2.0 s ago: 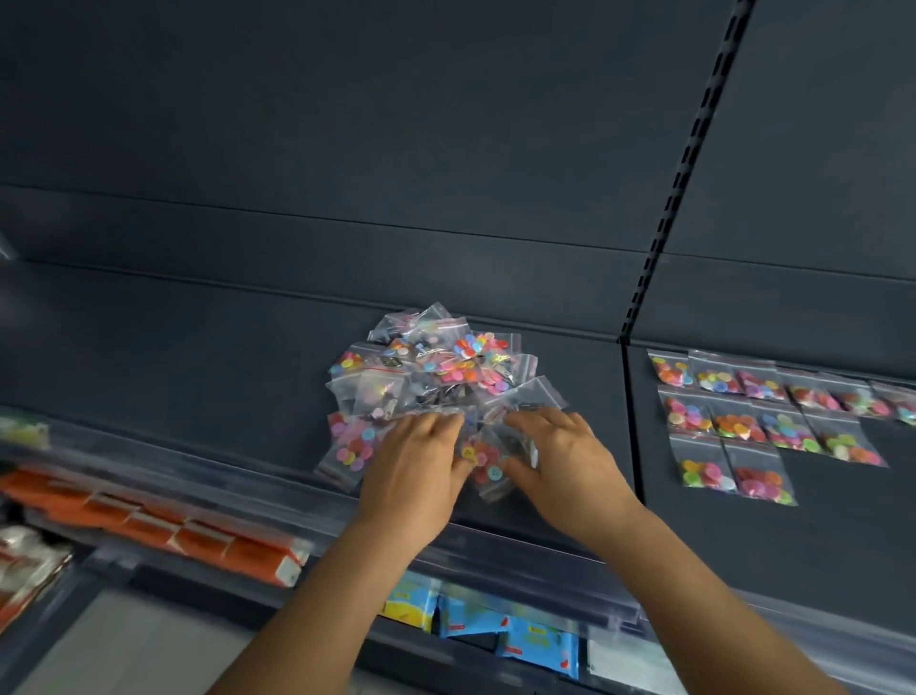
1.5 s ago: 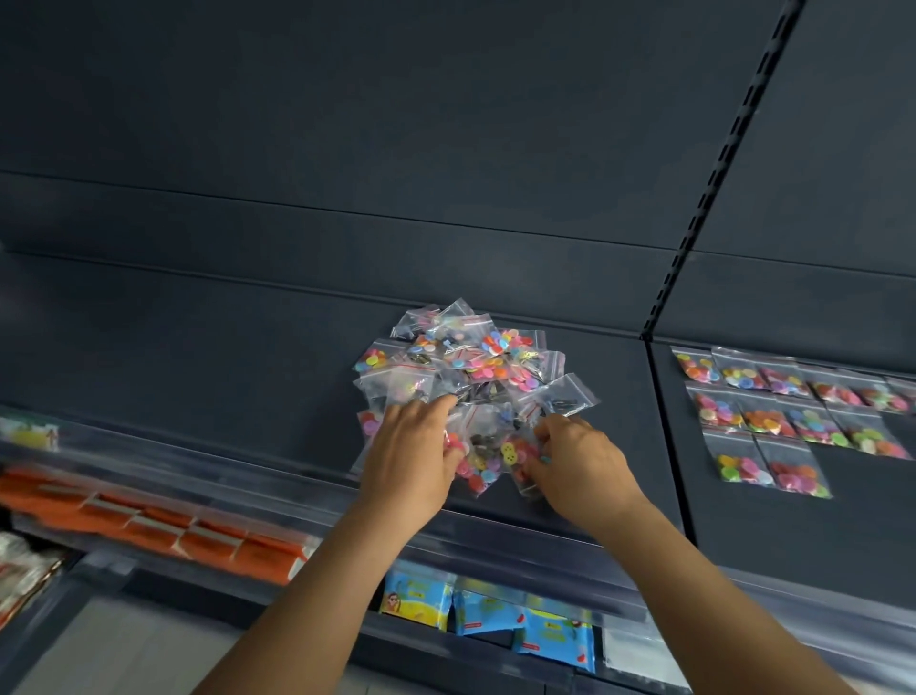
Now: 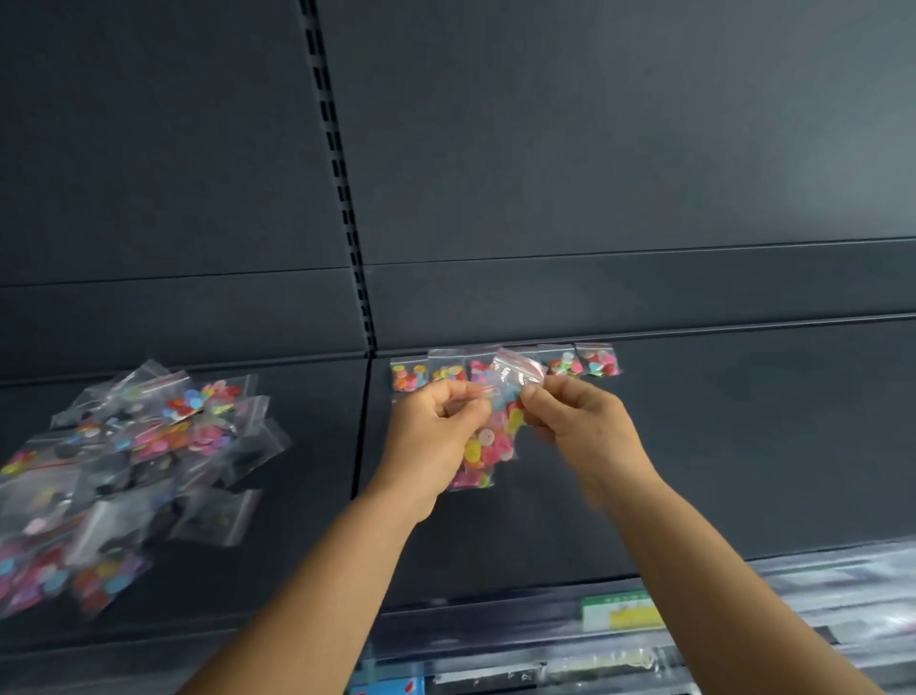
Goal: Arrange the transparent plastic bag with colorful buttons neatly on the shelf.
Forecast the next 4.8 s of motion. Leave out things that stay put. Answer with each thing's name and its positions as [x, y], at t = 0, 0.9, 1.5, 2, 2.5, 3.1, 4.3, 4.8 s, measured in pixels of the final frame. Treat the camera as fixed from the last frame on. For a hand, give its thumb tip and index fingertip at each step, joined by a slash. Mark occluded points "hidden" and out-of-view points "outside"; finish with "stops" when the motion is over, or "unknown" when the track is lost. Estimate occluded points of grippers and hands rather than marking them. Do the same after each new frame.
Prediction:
clear bag of colorful buttons: [484, 437] [590, 418] [586, 411] [576, 400] stops
clear bag of colorful buttons: [512, 401] [616, 420] [611, 408] [606, 406] [625, 397] stops
clear bag of colorful buttons: [34, 579] [34, 579] [34, 579] [34, 579] [34, 579] hidden [95, 550] [95, 535]
clear bag of colorful buttons: [109, 576] [109, 576] [109, 576] [109, 576] [109, 576] [109, 576] [82, 565] [131, 548]
left hand: [488, 398]/[491, 388] [599, 398]/[599, 379] [591, 404]/[596, 395] [581, 400]/[572, 367] [373, 464]/[358, 410] [43, 574]/[41, 516] [10, 589]/outside [20, 573]/[22, 522]
right hand: [521, 387]/[516, 400] [635, 407]/[620, 400] [621, 394]/[612, 393] [599, 405]/[595, 378] [405, 465]/[400, 412] [129, 553]/[129, 519] [127, 540]/[82, 537] [139, 524]/[150, 480]

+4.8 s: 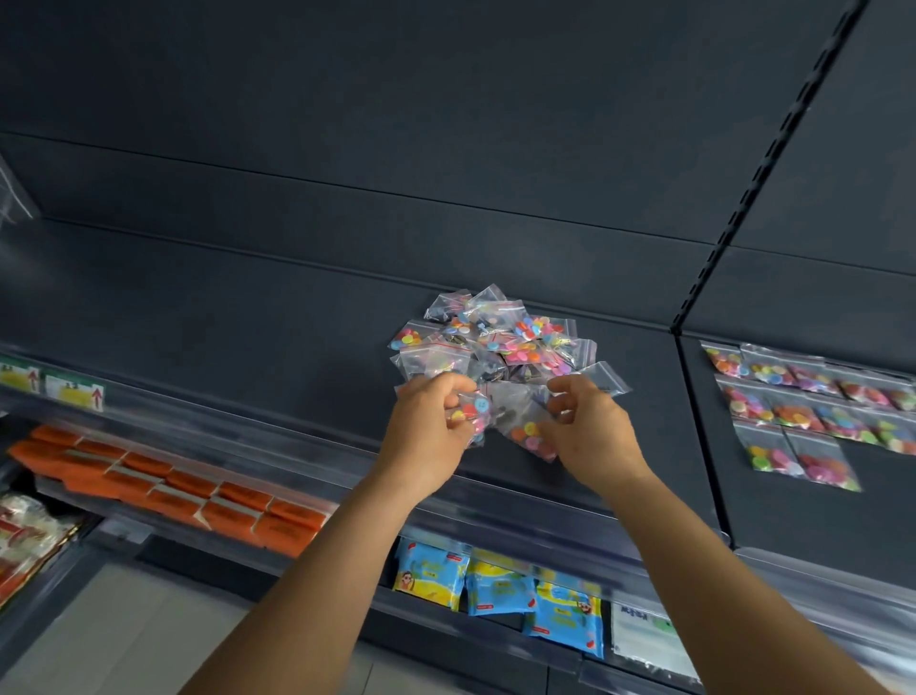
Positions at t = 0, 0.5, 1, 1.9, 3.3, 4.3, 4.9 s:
clear bag of colorful buttons: [469, 411] [486, 411] [527, 411] [714, 416] outside [896, 480] [888, 485]
clear bag of colorful buttons: [532, 430] [533, 443] [572, 404] [749, 418] outside outside outside
left hand: [469, 419]/[475, 382] [492, 417]/[491, 393] [527, 378]/[535, 374] [713, 381]/[724, 377] outside outside/[900, 444] [627, 423]/[607, 366]
right hand: [544, 413]/[546, 381] [545, 436]/[543, 410] [580, 385]/[581, 391] [741, 397]/[727, 392] outside outside/[912, 455] [641, 431]/[638, 368]

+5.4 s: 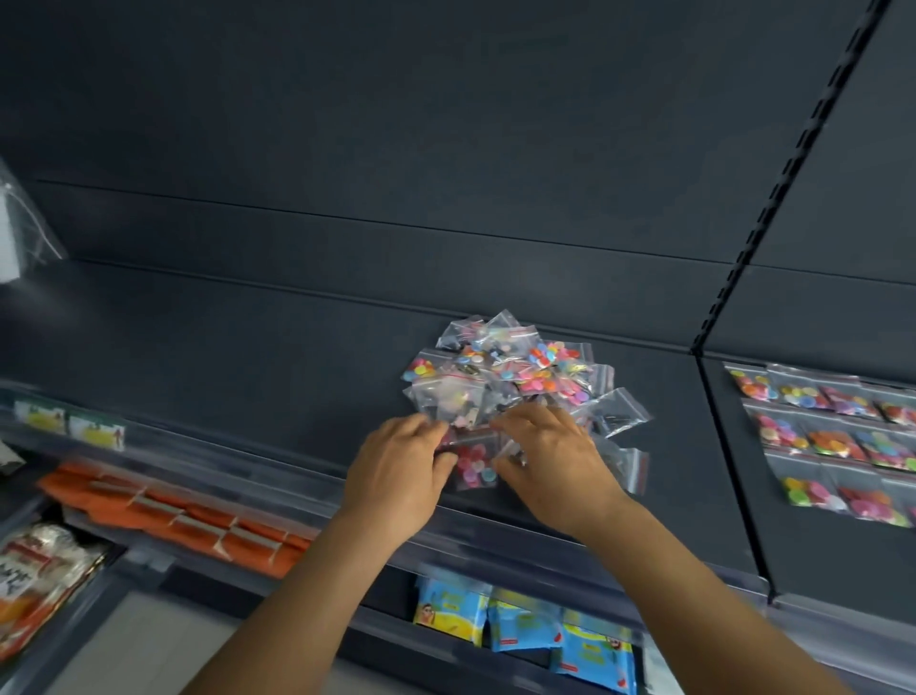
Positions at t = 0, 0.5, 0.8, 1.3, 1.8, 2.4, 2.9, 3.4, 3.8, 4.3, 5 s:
clear bag of mostly pink buttons: [424, 438] [417, 439] [424, 441] [401, 415] [418, 420] [501, 389] [604, 377] [841, 424] outside outside outside
clear bag of pink, red and blue buttons: [475, 463] [461, 466] [459, 462] [464, 463] [470, 434] [508, 419] [654, 388] outside outside outside outside
left hand: [458, 443]/[450, 406] [425, 436]/[397, 410] [427, 441]/[410, 429] [403, 426]/[400, 409] [429, 426]/[422, 404] [495, 394]/[482, 367] [609, 377]/[611, 382] [876, 416]/[881, 404] outside outside outside
right hand: [491, 453]/[486, 410] [460, 452]/[472, 423] [467, 445]/[466, 424] [479, 429]/[470, 429] [498, 400]/[490, 411] [518, 401]/[521, 401] [660, 371]/[651, 385] outside outside outside outside

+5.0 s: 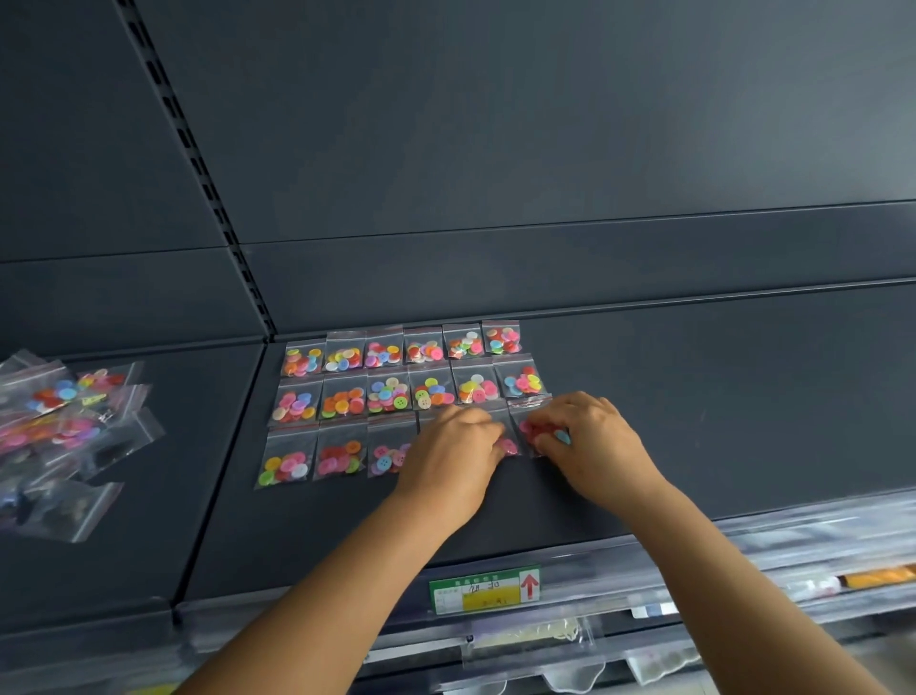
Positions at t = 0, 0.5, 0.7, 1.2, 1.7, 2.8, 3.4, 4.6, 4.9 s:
clear bag of colorful buttons: [54, 394] [54, 394] [54, 394] [54, 394] [54, 394] [30, 403] [23, 380] [234, 536] [242, 543]
clear bag of colorful buttons: [103, 380] [103, 380] [103, 380] [103, 380] [103, 380] [72, 370] [48, 377] [334, 521] [323, 527]
left hand: [506, 434]/[505, 419] [501, 440]/[494, 395] [438, 431]/[431, 375] [149, 424]/[141, 368] [16, 416]/[18, 371] [10, 381]/[17, 385] [13, 353]/[23, 363] [253, 493]/[248, 445] [262, 528]/[283, 494]
right hand: [538, 432]/[525, 425] [518, 414]/[513, 386] [447, 419]/[448, 372] [168, 424]/[185, 365] [82, 415]/[109, 372] [85, 360]/[83, 365] [44, 348]/[37, 355] [337, 474]/[343, 441] [318, 526]/[310, 522]

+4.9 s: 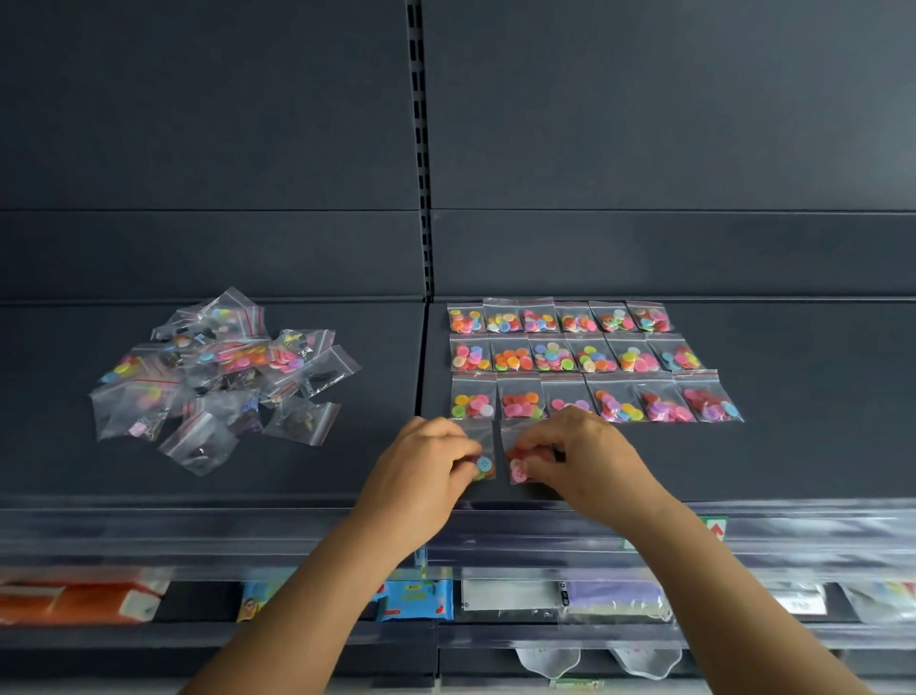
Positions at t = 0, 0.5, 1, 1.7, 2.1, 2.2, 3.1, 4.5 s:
clear bag of orange and pink buttons: [243, 357] [243, 357] [243, 357] [243, 357] [239, 356] [241, 358] [252, 358] [430, 328]
clear bag of colorful buttons: [298, 342] [298, 342] [298, 342] [298, 342] [295, 345] [299, 349] [324, 345] [476, 337]
left hand: [480, 450]/[487, 427] [495, 453]/[494, 428] [433, 414]/[429, 360] [240, 341]/[236, 310] [238, 358]/[227, 327] [237, 361]/[232, 336] [261, 349]/[266, 351] [440, 306]/[442, 312]
right hand: [522, 457]/[512, 453] [512, 454]/[507, 446] [441, 416]/[444, 361] [282, 346]/[285, 311] [279, 343]/[282, 355] [271, 349]/[271, 347] [303, 346]/[299, 345] [465, 313]/[461, 321]

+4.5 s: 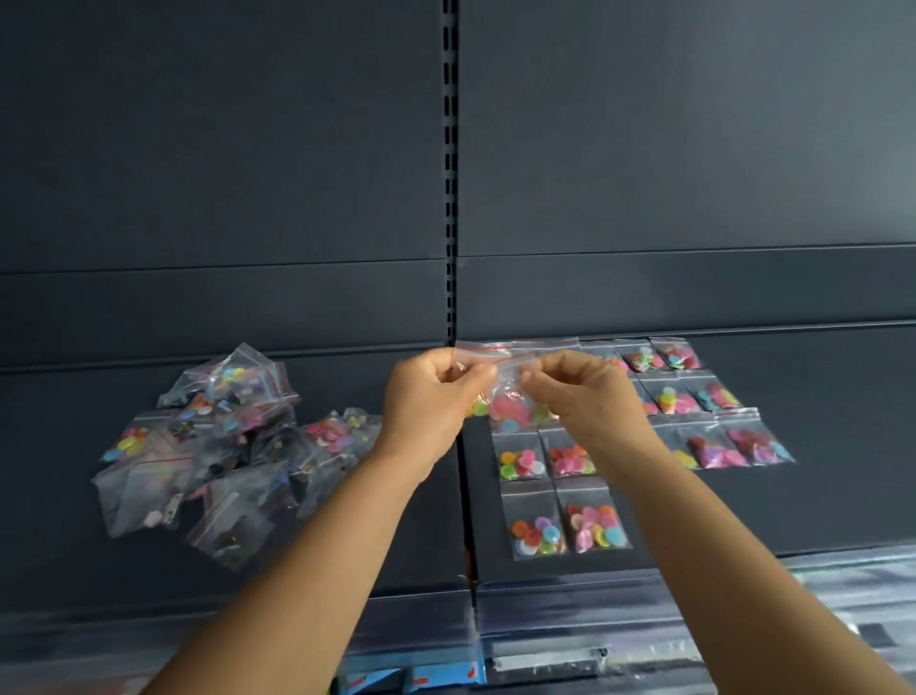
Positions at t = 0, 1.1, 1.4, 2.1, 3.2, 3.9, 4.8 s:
clear bag of orange and pink buttons: [484, 390] [664, 521] [665, 525] hidden hidden hidden hidden
clear bag of colorful buttons: [524, 393] [687, 512] [680, 517] hidden hidden hidden hidden
clear bag of mostly pink buttons: [328, 431] [328, 431] [328, 431] [328, 431] [310, 426] [206, 405] [174, 447]
left hand: [492, 365]/[494, 372] [660, 479]/[648, 437] [672, 511]/[664, 478] [526, 472]/[505, 421] [298, 433]/[277, 389] [179, 385]/[187, 386] [143, 431]/[154, 432]
right hand: [518, 371]/[517, 381] [706, 478]/[691, 450] [700, 513]/[684, 511] [530, 475]/[512, 420] [308, 411]/[309, 410] [202, 411]/[210, 410] [243, 391]/[240, 401]

